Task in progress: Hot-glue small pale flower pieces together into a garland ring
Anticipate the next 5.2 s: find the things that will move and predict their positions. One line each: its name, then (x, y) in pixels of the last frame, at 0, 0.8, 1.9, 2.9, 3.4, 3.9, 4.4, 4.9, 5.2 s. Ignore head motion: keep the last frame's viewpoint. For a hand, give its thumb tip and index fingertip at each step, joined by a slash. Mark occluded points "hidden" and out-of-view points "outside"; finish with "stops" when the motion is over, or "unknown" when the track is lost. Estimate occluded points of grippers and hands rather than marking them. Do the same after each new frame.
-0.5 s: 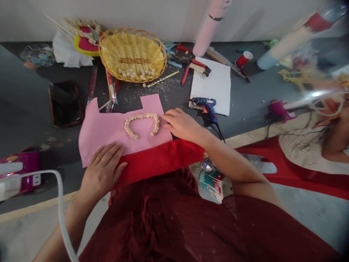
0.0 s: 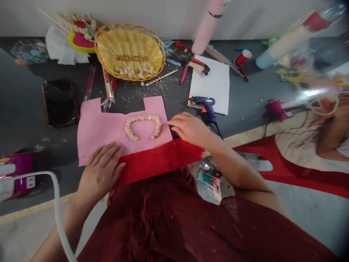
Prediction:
right hand: (172, 127)/(167, 126) (176, 133)/(169, 124) (166, 99)/(162, 96) (162, 133)/(162, 136) (157, 135)/(159, 136) (169, 125)/(167, 126) (162, 125)/(160, 123) (170, 118)/(167, 120) (164, 117)/(160, 120)

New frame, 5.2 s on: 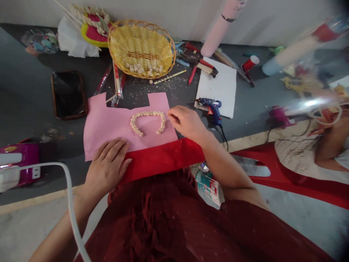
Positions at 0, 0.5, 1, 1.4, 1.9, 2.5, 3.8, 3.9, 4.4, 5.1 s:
left hand: (129, 158)/(131, 143) (129, 159)/(132, 144) (129, 159)/(130, 144) (130, 155)/(134, 139) (141, 152)/(147, 140) (144, 141)/(150, 127) (136, 147)/(142, 137) (135, 149)/(141, 139) (129, 144)/(135, 131) (149, 67)/(149, 66)
right hand: (172, 117)/(168, 119) (164, 121)/(162, 125) (173, 110)/(171, 113) (180, 122)/(176, 121) (168, 126)/(166, 128) (230, 95)/(222, 100) (171, 103)/(164, 103) (165, 106)/(160, 107) (203, 71)/(205, 57) (221, 122)/(220, 114)

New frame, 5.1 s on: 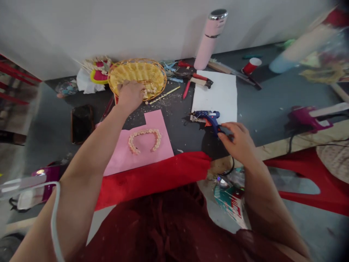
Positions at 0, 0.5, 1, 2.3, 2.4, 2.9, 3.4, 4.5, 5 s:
left hand: (142, 93)/(144, 91) (142, 89)/(145, 88) (149, 88)/(147, 86) (133, 153)/(139, 150) stops
right hand: (220, 134)/(219, 126) (219, 138)/(217, 129) (200, 138)/(196, 130) (145, 154)/(146, 152) stops

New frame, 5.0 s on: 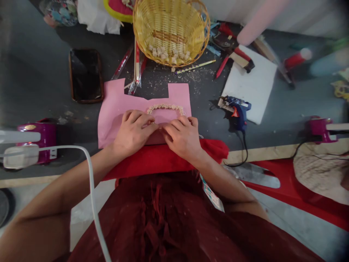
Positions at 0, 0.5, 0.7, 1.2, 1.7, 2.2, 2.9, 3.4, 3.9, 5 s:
left hand: (153, 127)/(157, 126) (153, 128)/(157, 126) (153, 128)/(157, 127) (154, 127)/(158, 127) (152, 127)/(158, 127) (147, 131)/(157, 130) (149, 136)/(157, 134) (151, 136)/(158, 133) (149, 137)/(158, 132) (153, 139)/(155, 137)
right hand: (164, 131)/(165, 130) (166, 129)/(163, 129) (165, 130)/(166, 132) (164, 130)/(165, 132) (165, 129)/(165, 132) (165, 129)/(165, 132) (164, 129)/(164, 130) (181, 126)/(179, 125) (185, 137)/(180, 135) (163, 130)/(160, 129)

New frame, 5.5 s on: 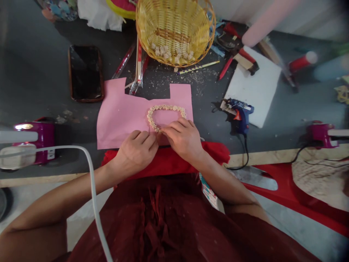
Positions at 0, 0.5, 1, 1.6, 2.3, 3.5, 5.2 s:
blue hot glue gun: (243, 108) (243, 108) (243, 108) (241, 110) (255, 107) (180, 119) hidden
left hand: (153, 143)/(155, 141) (154, 142)/(154, 142) (152, 142)/(158, 136) (151, 142)/(159, 135) (151, 142)/(159, 135) (153, 144)/(155, 143) (152, 143)/(158, 136)
right hand: (164, 132)/(162, 133) (164, 133)/(162, 133) (181, 130)/(176, 127) (237, 129)/(248, 124) (249, 123)/(252, 123) (185, 131)/(183, 130) unknown

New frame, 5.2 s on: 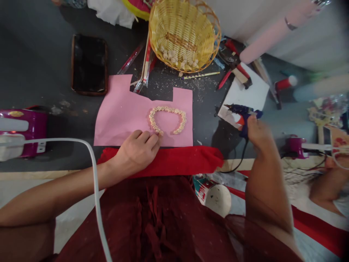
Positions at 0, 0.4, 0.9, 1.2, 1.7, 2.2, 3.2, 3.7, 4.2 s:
left hand: (153, 143)/(159, 137) (153, 143)/(159, 138) (152, 143)/(156, 140) (151, 126)/(156, 122) (158, 128)/(158, 127) stops

